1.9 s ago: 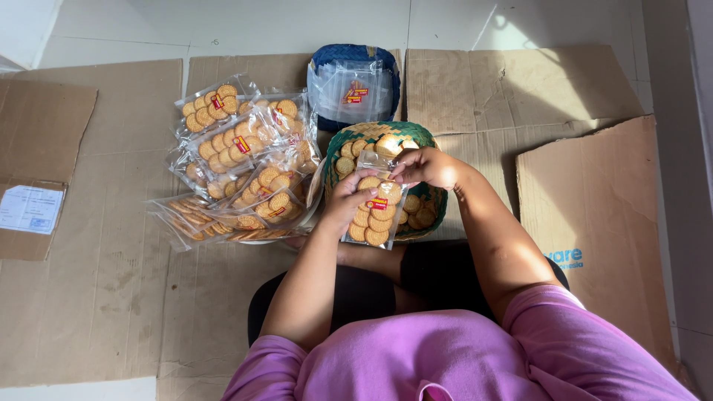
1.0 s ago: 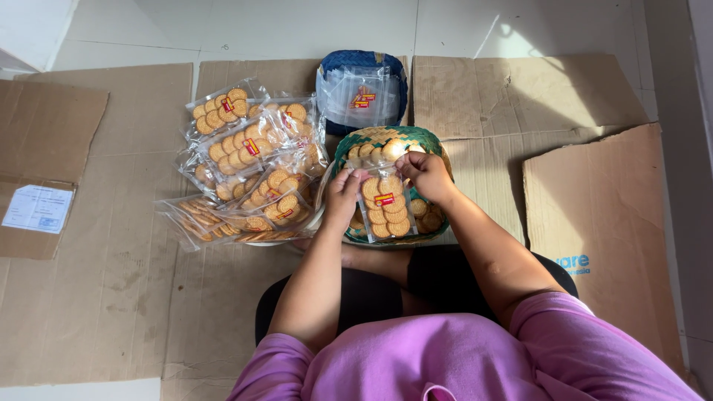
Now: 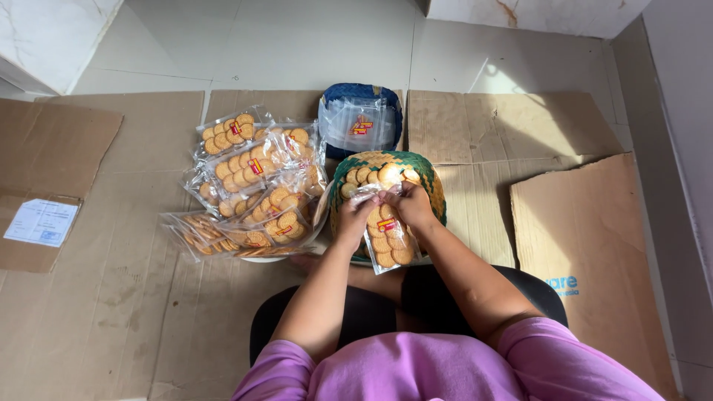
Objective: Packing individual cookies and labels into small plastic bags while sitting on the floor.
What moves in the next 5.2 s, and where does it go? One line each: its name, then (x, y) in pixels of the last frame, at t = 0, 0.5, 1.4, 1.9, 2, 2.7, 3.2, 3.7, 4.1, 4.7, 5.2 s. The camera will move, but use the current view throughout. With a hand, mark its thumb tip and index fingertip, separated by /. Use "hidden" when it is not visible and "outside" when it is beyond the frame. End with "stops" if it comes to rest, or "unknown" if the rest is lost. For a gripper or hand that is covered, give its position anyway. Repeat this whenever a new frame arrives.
right hand: (378, 197)/(384, 197) (387, 193)/(388, 200) (382, 195)/(385, 199) (390, 189)/(392, 193) (386, 189)/(388, 194) (392, 187)/(387, 194) (392, 187)/(391, 196) (380, 197)/(380, 195) (392, 187)/(395, 193) (391, 187)/(394, 193) (380, 193)/(382, 200)

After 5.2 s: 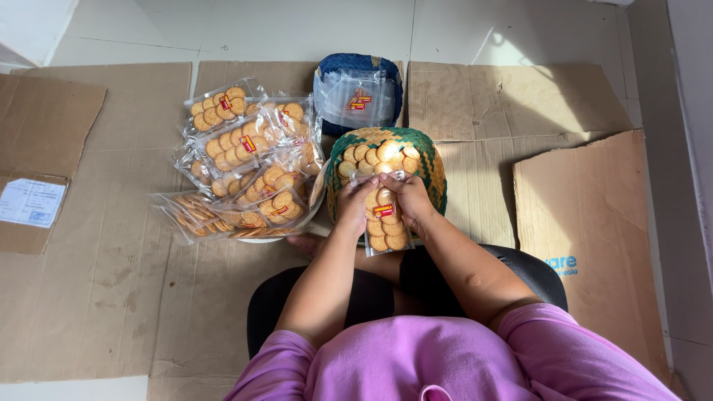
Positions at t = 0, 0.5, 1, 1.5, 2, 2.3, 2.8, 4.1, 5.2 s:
clear bag full of cookies: (384, 215) (383, 211) (384, 206) (384, 205) (388, 204) (390, 199) (323, 161) (228, 184) (228, 184)
left hand: (376, 179)/(372, 179) (377, 178)/(376, 178) (365, 173)/(364, 176) (377, 177)/(375, 180) (374, 175)/(373, 174) (371, 176)/(373, 172) (298, 142)/(304, 145) (312, 295)/(306, 268) (324, 279)/(319, 267)
right hand: (379, 173)/(381, 180) (383, 165)/(387, 176) (396, 163)/(393, 173) (378, 171)/(380, 174) (386, 169)/(390, 174) (419, 155)/(407, 165) (431, 148)/(411, 155) (378, 124)/(379, 116) (358, 142)/(343, 136)

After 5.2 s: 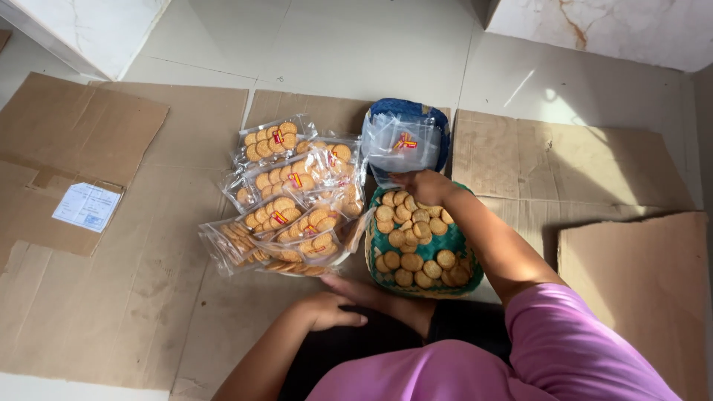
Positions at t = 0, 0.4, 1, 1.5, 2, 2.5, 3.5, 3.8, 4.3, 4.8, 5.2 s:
clear plastic bag with red label: (399, 147) (408, 196) (404, 252) (394, 254) (400, 265) (407, 267) (412, 244) (385, 227) (409, 240) (413, 241) (418, 247)
round golden cookie: hidden hidden hidden hidden hidden hidden hidden hidden hidden (460, 189) (444, 214)
left hand: (358, 322)/(352, 305) (387, 258)/(432, 276) (368, 200)/(401, 221) (357, 218)/(408, 202) (374, 230)/(408, 219) (387, 234)/(432, 220) (393, 233)/(423, 213) (360, 221)/(395, 195) (384, 234)/(424, 211) (393, 228)/(424, 221) (400, 233)/(431, 230)
right hand: (407, 187)/(392, 180) (426, 213)/(417, 198) (416, 307)/(410, 275) (467, 365)/(463, 315) (426, 238)/(424, 206) (430, 235)/(428, 221) (439, 228)/(437, 225) (440, 184)/(439, 173) (414, 267)/(421, 263) (467, 196)/(470, 186) (443, 215)/(451, 197)

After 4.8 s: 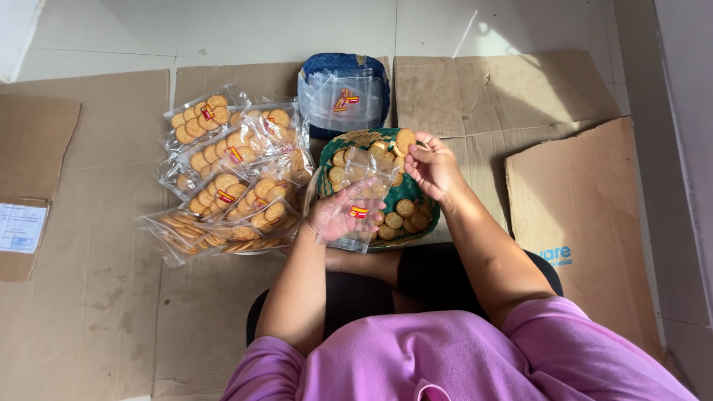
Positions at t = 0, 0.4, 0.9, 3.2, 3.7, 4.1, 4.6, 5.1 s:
clear plastic bag with red label: (363, 199) (368, 205) (371, 170) (377, 165) (378, 165) (365, 166) (359, 160) (354, 160)
round golden cookie: (405, 140) (391, 168) (355, 181) (355, 172) (355, 172) (343, 175) (338, 170) (335, 171)
left hand: (341, 191)/(373, 178) (350, 194)/(382, 187) (299, 172)/(362, 171) (350, 178)/(351, 182) (352, 177)/(361, 183) (340, 183)/(344, 187) (342, 181)/(340, 177) (338, 181)/(335, 177)
right hand: (413, 147)/(414, 136) (390, 169)/(394, 149) (392, 162)/(404, 163) unknown

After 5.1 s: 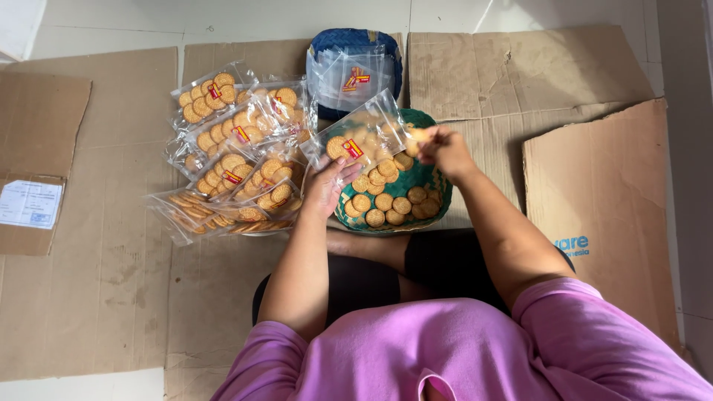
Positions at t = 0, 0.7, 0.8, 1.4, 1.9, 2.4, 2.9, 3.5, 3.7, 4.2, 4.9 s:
clear plastic bag with red label: (358, 137) (365, 146) (367, 146) (367, 147) (364, 145) (359, 142) (359, 146) (371, 155) (367, 152) (368, 145) (370, 143)
round golden cookie: (420, 137) (432, 118) (428, 120) (419, 128) (422, 124) (421, 136) (408, 148) (424, 140) (413, 136) (417, 130) (406, 133)
left hand: (342, 158)/(339, 155) (351, 166)/(346, 158) (351, 167)/(346, 159) (350, 166)/(346, 160) (350, 165)/(344, 159) (347, 162)/(341, 157) (349, 162)/(344, 156) (354, 167)/(350, 160) (351, 165)/(347, 159) (353, 162)/(350, 159) (355, 161)/(355, 159)
right hand: (422, 141)/(423, 135) (435, 120)/(452, 107) (429, 122)/(444, 110) (419, 132)/(428, 115) (421, 125)/(430, 111) (415, 136)/(423, 109) (402, 152)/(406, 132) (422, 134)/(416, 130) (411, 134)/(427, 127) (406, 149)/(403, 124) (403, 154)/(408, 118)

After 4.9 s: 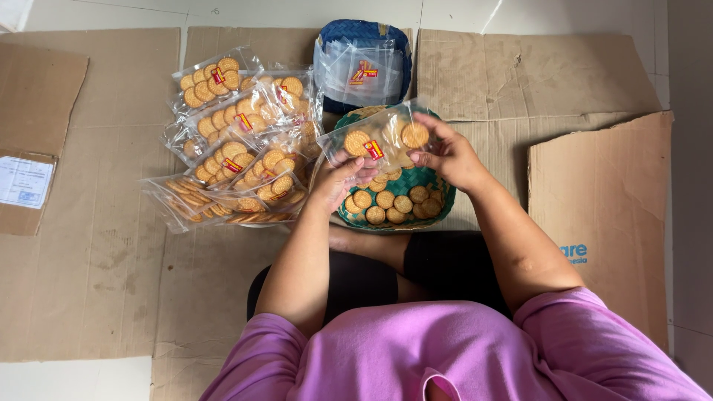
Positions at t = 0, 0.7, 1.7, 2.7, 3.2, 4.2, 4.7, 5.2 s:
clear plastic bag with red label: (378, 143) (381, 153) (378, 166) (380, 166) (380, 171) (385, 159) (389, 147) (385, 141)
round golden cookie: (358, 143) (360, 147) (353, 160) (354, 158) (351, 162) (353, 155) (354, 157) (349, 149)
round golden cookie: (414, 135) (382, 162) (362, 176) (363, 177) (360, 186) (363, 175) (365, 175) (359, 170)
left hand: (362, 159)/(362, 157) (365, 159)/(364, 157) (367, 159)/(364, 148) (356, 151)/(369, 143) (365, 161)/(371, 146) (367, 160)/(369, 151) (369, 165)/(368, 147) (359, 156)/(354, 133)
right hand: (410, 155)/(417, 120) (398, 170)/(394, 152) (396, 177)/(383, 169) (380, 177)/(373, 160) (388, 188)/(375, 172) (394, 176)/(381, 148) (423, 137)/(427, 145) (429, 127)/(441, 136)

